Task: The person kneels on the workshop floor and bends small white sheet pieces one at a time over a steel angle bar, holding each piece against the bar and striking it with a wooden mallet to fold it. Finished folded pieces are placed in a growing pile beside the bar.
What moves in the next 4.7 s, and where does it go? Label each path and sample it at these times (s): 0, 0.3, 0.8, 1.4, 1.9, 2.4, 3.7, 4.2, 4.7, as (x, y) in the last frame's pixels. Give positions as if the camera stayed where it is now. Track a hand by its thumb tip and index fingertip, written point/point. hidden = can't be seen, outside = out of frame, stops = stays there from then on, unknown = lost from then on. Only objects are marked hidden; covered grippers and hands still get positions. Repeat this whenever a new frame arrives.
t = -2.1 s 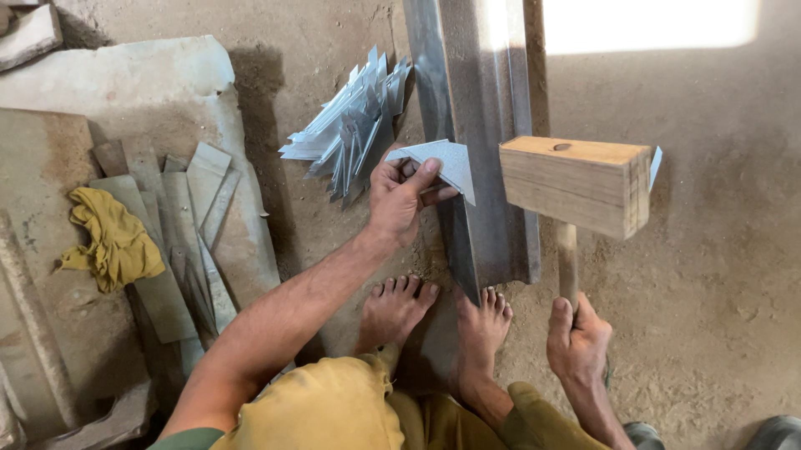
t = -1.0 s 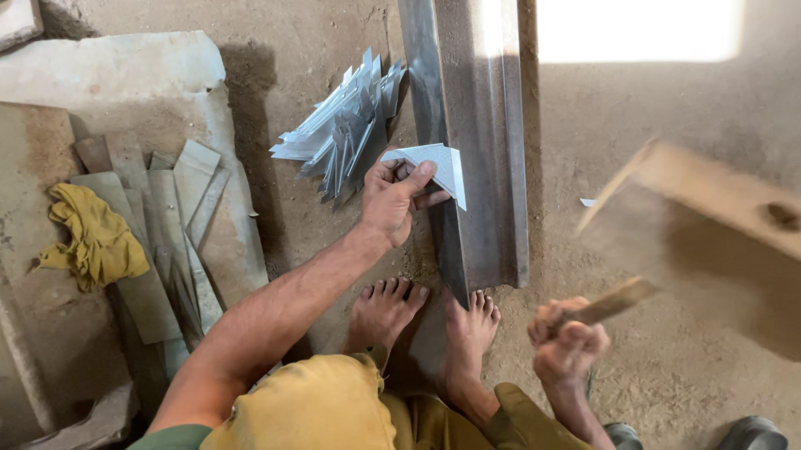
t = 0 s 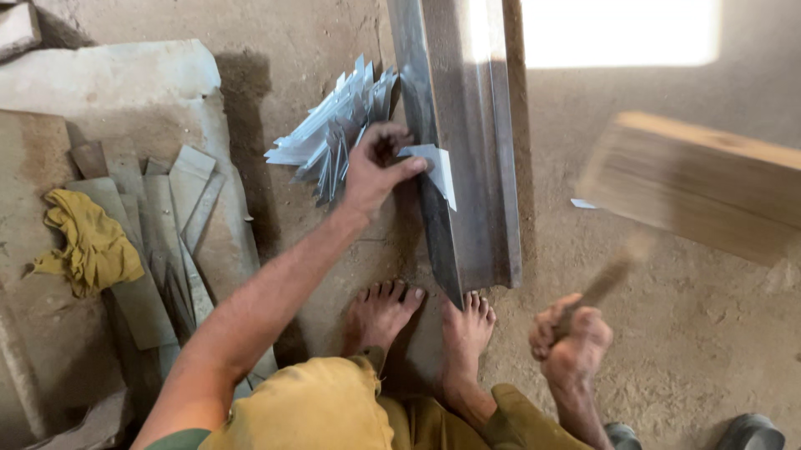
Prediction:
wooden mallet: (695, 188) (533, 181) (509, 166) (638, 159) (571, 161) (559, 167) (564, 201) (553, 175) (563, 200)
small triangular sheet-metal piece: (436, 169) (438, 171) (431, 169) (502, 164) (493, 171) (493, 169) (587, 248) stops
left hand: (424, 162)/(411, 135) (437, 174)/(417, 148) (438, 178)/(418, 152) (479, 197)/(492, 176) (466, 204)/(480, 180) (470, 199)/(475, 184) (424, 206)/(430, 189) (434, 204)/(434, 183) (434, 201)/(436, 186)
right hand: (595, 316)/(560, 326) (518, 290)/(513, 311) (514, 274)/(504, 298) (579, 275)/(568, 254) (557, 281)/(554, 263) (555, 276)/(551, 266) (536, 310)/(538, 294) (538, 298)/(531, 296) (542, 299)/(546, 304)

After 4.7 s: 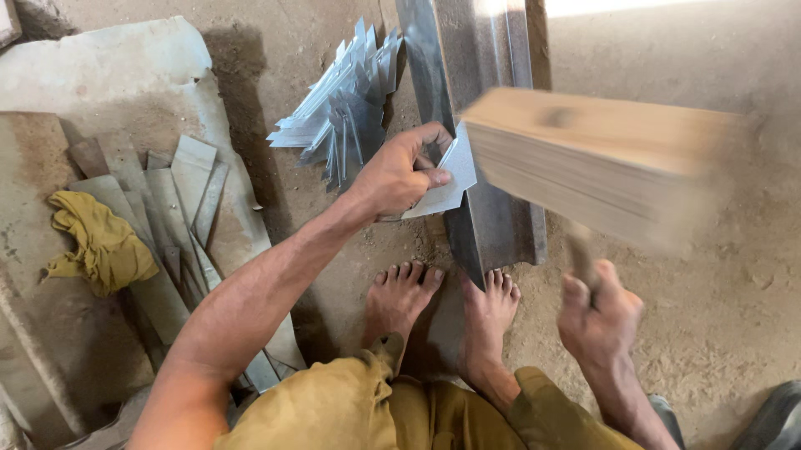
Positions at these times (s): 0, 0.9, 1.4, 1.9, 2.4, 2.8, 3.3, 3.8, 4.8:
wooden mallet: (595, 165) (598, 149) (718, 240) (633, 112) (591, 161) (653, 152) (637, 106) (584, 130) (588, 150)
small triangular sheet-metal piece: (452, 176) (450, 174) (451, 170) (452, 168) (453, 168) (541, 145) (509, 124) (503, 123) (446, 151)
left hand: (451, 176)/(452, 158) (447, 175)/(448, 154) (447, 175)/(444, 162) (447, 175)/(434, 157) (450, 167)/(431, 165) (506, 141)/(510, 126) (501, 107)/(485, 96) (494, 110)/(495, 93) (438, 151)/(427, 155)
right hand: (572, 275)/(576, 279) (576, 274)/(570, 287) (583, 279)/(568, 286) (576, 258)/(551, 272) (551, 266)/(537, 279) (592, 275)/(593, 265) (595, 261)/(604, 237) (576, 272)/(588, 250) (572, 244)/(601, 223)

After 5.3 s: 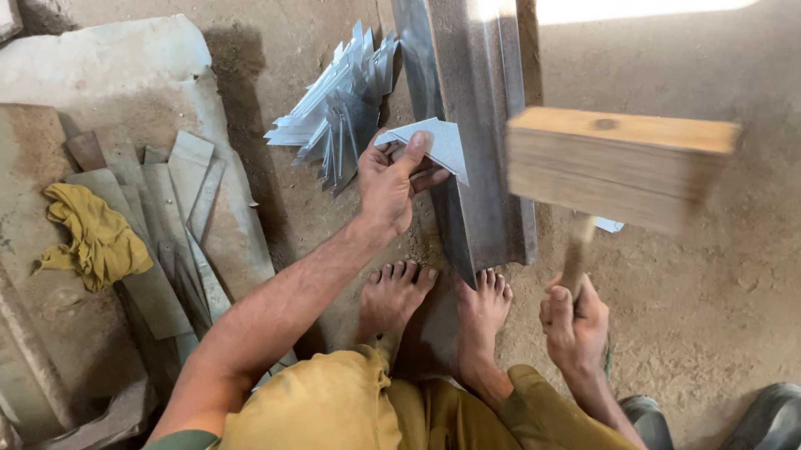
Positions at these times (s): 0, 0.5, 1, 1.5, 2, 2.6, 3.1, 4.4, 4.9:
wooden mallet: (616, 166) (545, 176) (705, 183) (674, 197) (615, 124) (726, 212) (641, 131) (609, 130) (580, 136)
small triangular sheet-metal piece: (439, 143) (439, 142) (441, 142) (444, 140) (442, 139) (451, 147) (447, 144) (507, 144) (505, 148)
left hand: (420, 137)/(420, 137) (422, 137)/(418, 140) (425, 134)/(421, 140) (429, 131)/(425, 135) (431, 126)/(432, 126) (457, 145)/(425, 117) (449, 149)/(423, 125) (483, 177)/(495, 154) (482, 178)/(494, 154)
right hand: (560, 284)/(552, 287) (549, 280)/(558, 287) (597, 301)/(577, 302) (565, 283)/(553, 288) (560, 257)/(543, 276) (603, 307)/(569, 296) (565, 271)/(540, 281) (580, 260)/(571, 244) (579, 259)/(575, 245)

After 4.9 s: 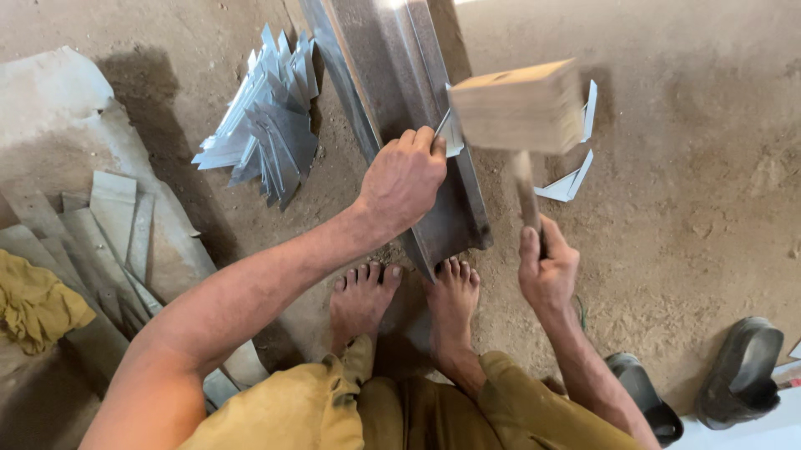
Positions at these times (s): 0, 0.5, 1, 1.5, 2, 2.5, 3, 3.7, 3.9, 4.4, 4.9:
wooden mallet: (518, 110) (637, 133) (467, 154) (523, 137) (511, 124) (561, 131) (558, 112) (449, 134) (640, 180) (596, 165) (582, 123)
small triangular sheet-metal piece: (449, 132) (505, 158) (532, 150) stops
small triangular sheet-metal piece: hidden hidden hidden (379, 173) (381, 168) (383, 169) (384, 167) (383, 178) (387, 160) (388, 157) (395, 173)
left hand: (427, 168)/(434, 141) (460, 190)/(480, 159) (299, 139)/(262, 89) (372, 144)/(367, 131) (380, 164)/(377, 146) (381, 166)/(378, 148) (381, 165)/(376, 147) (382, 166)/(374, 156) (383, 164)/(369, 155) (389, 166)/(365, 145) (402, 200)/(383, 193)
right hand: (535, 232)/(531, 219) (573, 250)/(562, 235) (490, 262)/(484, 244) (518, 259)/(512, 236) (518, 249)/(511, 230) (531, 264)/(513, 251) (536, 254)/(526, 275) (493, 249)/(502, 256) (560, 270)/(527, 271) (516, 270)/(501, 281) (533, 245)/(517, 262)

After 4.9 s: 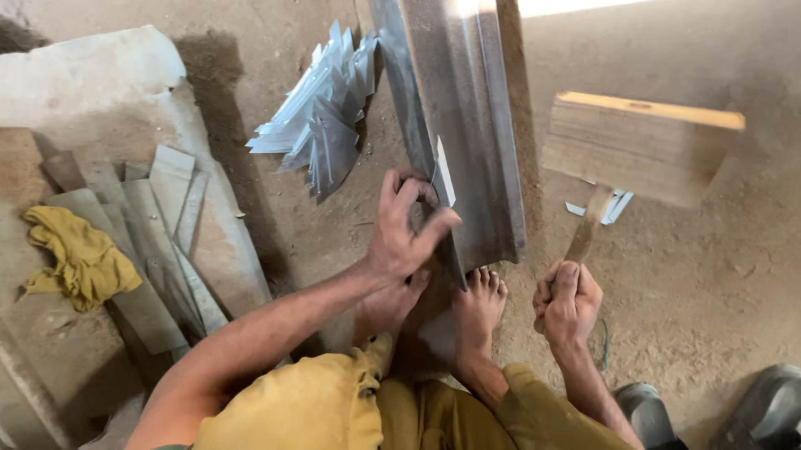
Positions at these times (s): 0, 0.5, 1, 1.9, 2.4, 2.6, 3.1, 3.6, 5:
wooden mallet: (638, 148) (690, 127) (598, 137) (572, 139) (582, 132) (636, 155) (552, 164) (720, 200) (545, 137)
small triangular sheet-metal piece: (442, 177) (488, 134) (488, 135) (476, 235) (422, 141) stops
left hand: (445, 205)/(427, 196) (475, 119)/(462, 103) (467, 112)/(465, 96) (462, 233)/(455, 226) (401, 142)/(406, 138) (406, 142)/(405, 138) (408, 145)/(406, 142) (407, 143)/(405, 141) (408, 138)/(407, 137)
right hand: (568, 264)/(548, 279) (593, 274)/(615, 243) (564, 280)/(579, 252) (501, 264)/(508, 255) (589, 268)/(594, 268) (564, 279)/(552, 285) (545, 281)/(548, 294) (606, 317)/(580, 309) (531, 264)/(538, 286)

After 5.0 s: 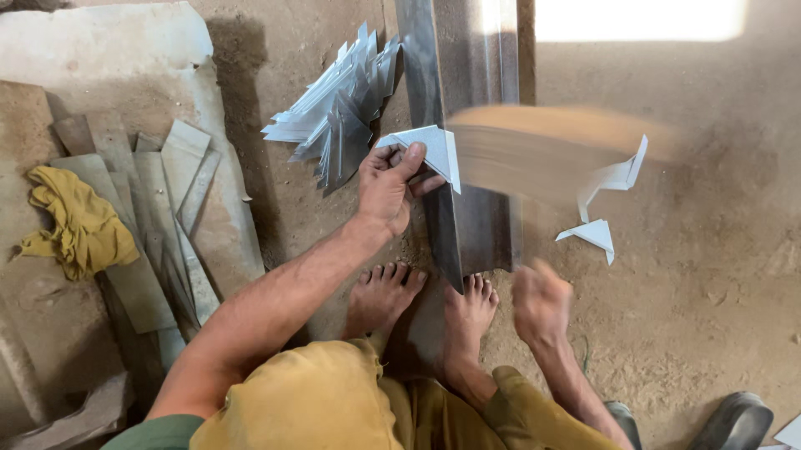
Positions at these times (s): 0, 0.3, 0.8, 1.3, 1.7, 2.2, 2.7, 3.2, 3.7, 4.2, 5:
wooden mallet: (551, 153) (636, 175) (610, 181) (726, 161) (528, 159) (615, 124) (610, 173) (611, 174) (639, 210) (505, 180) (502, 184)
small triangular sheet-metal piece: (436, 149) (436, 147) (442, 152) (438, 152) (438, 155) (512, 136) (496, 155) (493, 152) (563, 183) (646, 219) (646, 219)
left hand: (421, 141)/(420, 141) (420, 132)/(405, 118) (445, 156)/(421, 132) (440, 160)/(413, 134) (441, 162)/(416, 134) (497, 163)/(518, 139) (471, 187)/(481, 168) (465, 186)/(478, 161) (449, 169)/(452, 163) (362, 158)/(338, 128) (372, 167)/(369, 151)
right hand: (526, 273)/(530, 295) (559, 288)/(536, 300) (546, 292)/(527, 296) (588, 286)/(543, 292) (542, 272)/(514, 294) (572, 255)/(562, 238) (553, 278)/(551, 261) (558, 279)/(556, 261) (557, 304)/(547, 284) (509, 285)/(509, 268) (506, 285)/(508, 267)

